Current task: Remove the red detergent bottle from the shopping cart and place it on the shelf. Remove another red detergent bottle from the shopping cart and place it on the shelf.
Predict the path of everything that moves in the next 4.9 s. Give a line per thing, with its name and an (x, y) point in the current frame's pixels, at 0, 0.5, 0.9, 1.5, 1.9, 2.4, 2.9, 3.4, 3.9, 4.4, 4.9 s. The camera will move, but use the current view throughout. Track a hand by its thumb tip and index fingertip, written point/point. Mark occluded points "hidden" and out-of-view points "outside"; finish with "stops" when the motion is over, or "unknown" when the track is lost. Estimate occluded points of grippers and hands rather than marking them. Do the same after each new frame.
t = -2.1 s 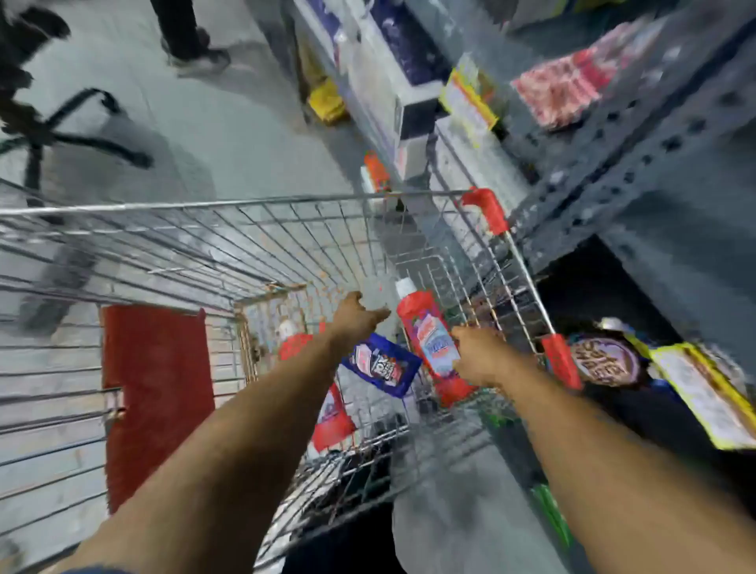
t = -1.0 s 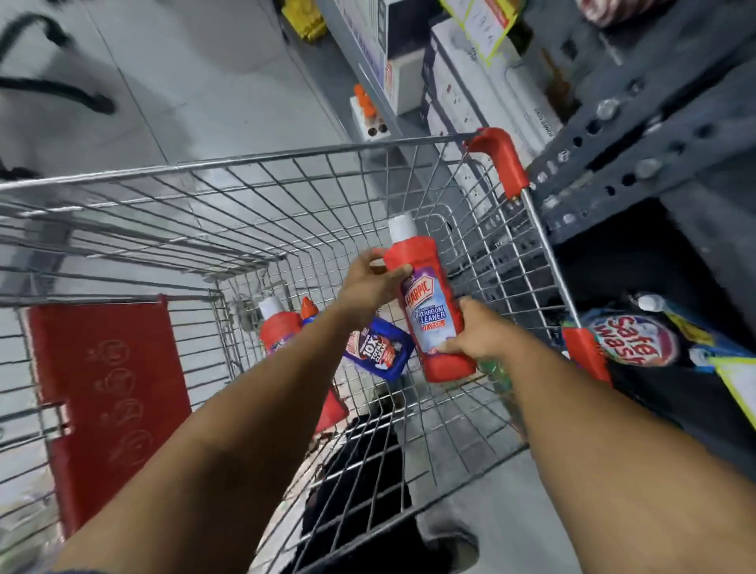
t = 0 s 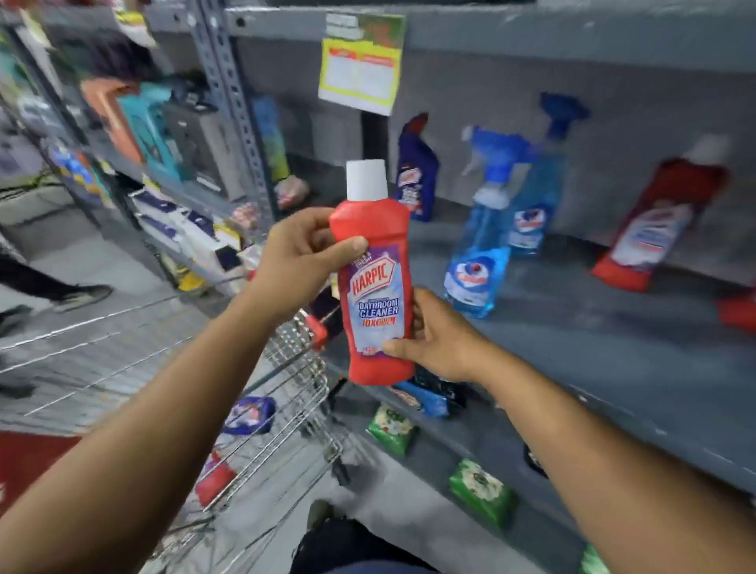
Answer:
red Harpic detergent bottle: (374, 288) (725, 332) outside outside stops
red Harpic detergent bottle: (213, 476) (213, 476) (213, 476) (213, 476) (213, 476) (213, 476) (219, 471) (208, 471) (190, 361) (329, 309) (639, 343)
left hand: (361, 245)/(359, 228) (717, 301)/(708, 259) outside (635, 365)/(624, 335) (235, 339)/(225, 326) (122, 431)/(121, 444) (183, 456)/(190, 469) (168, 453)/(176, 464) (145, 355)/(152, 357) (300, 313)/(306, 301) (608, 345)/(612, 335)
right hand: (378, 348)/(387, 304) (688, 399)/(717, 354) outside outside (469, 384)/(466, 359) (207, 364)/(210, 352) (197, 451)/(206, 455) (194, 451)/(193, 445) (184, 362)/(177, 343) (337, 340)/(335, 305) (642, 390)/(674, 350)

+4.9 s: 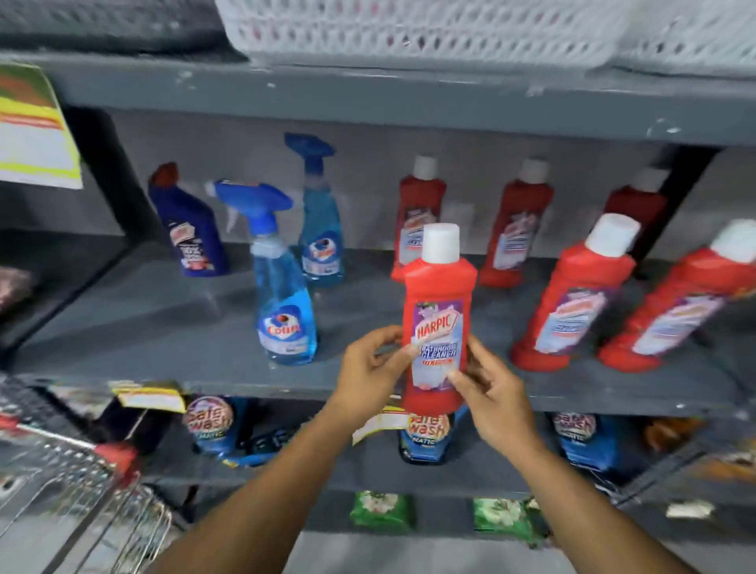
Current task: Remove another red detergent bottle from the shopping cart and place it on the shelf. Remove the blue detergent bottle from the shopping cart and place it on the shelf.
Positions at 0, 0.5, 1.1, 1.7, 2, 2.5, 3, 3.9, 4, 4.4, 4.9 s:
red Harpic detergent bottle: (436, 329) (478, 306) (481, 303) hidden hidden hidden hidden hidden hidden hidden (178, 312)
blue Harpic bottle with orange cap: outside outside outside outside outside outside outside outside outside (148, 324) (196, 309)
left hand: (412, 349)/(412, 337) (452, 322)/(451, 309) (442, 340)/(437, 315) outside outside outside outside outside outside (94, 299)/(107, 280) (154, 350)/(170, 314)
right hand: (447, 375)/(454, 334) (484, 346)/(502, 308) (490, 341)/(500, 312) (44, 512)/(42, 503) outside outside outside outside (17, 463)/(25, 437) (173, 373)/(183, 351) (215, 360)/(238, 323)

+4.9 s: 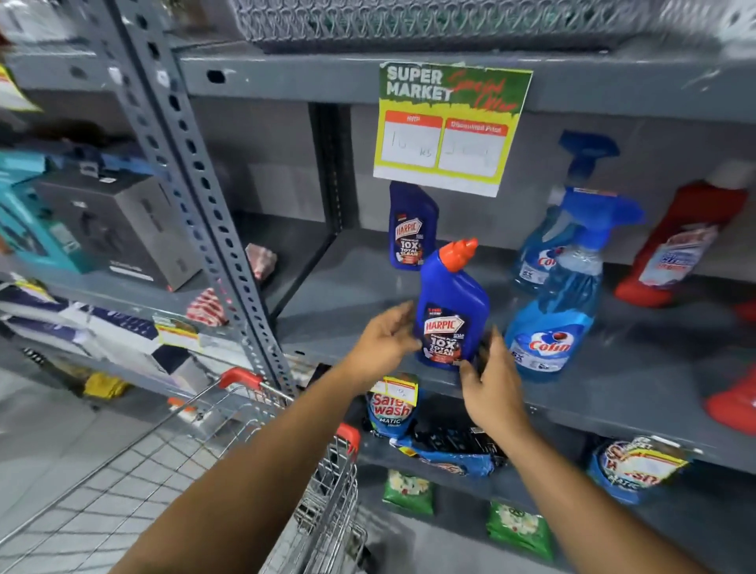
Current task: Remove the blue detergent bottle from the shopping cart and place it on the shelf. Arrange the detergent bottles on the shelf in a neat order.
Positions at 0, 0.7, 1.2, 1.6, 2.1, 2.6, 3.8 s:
red Harpic detergent bottle: (737, 400) (737, 400) (737, 400) (737, 400) (737, 400) outside (752, 343)
blue Harpic bottle with orange cap: (450, 311) (390, 302) (381, 307) stops
left hand: (423, 349)/(431, 313) (354, 359)/(378, 311) (410, 379)/(412, 331) (514, 390)/(523, 329) (653, 438)/(649, 372) (698, 432)/(694, 363) outside
right hand: (462, 365)/(481, 330) (406, 361)/(419, 312) (545, 402)/(559, 366) (562, 400)/(571, 348) outside (715, 433)/(744, 375) outside

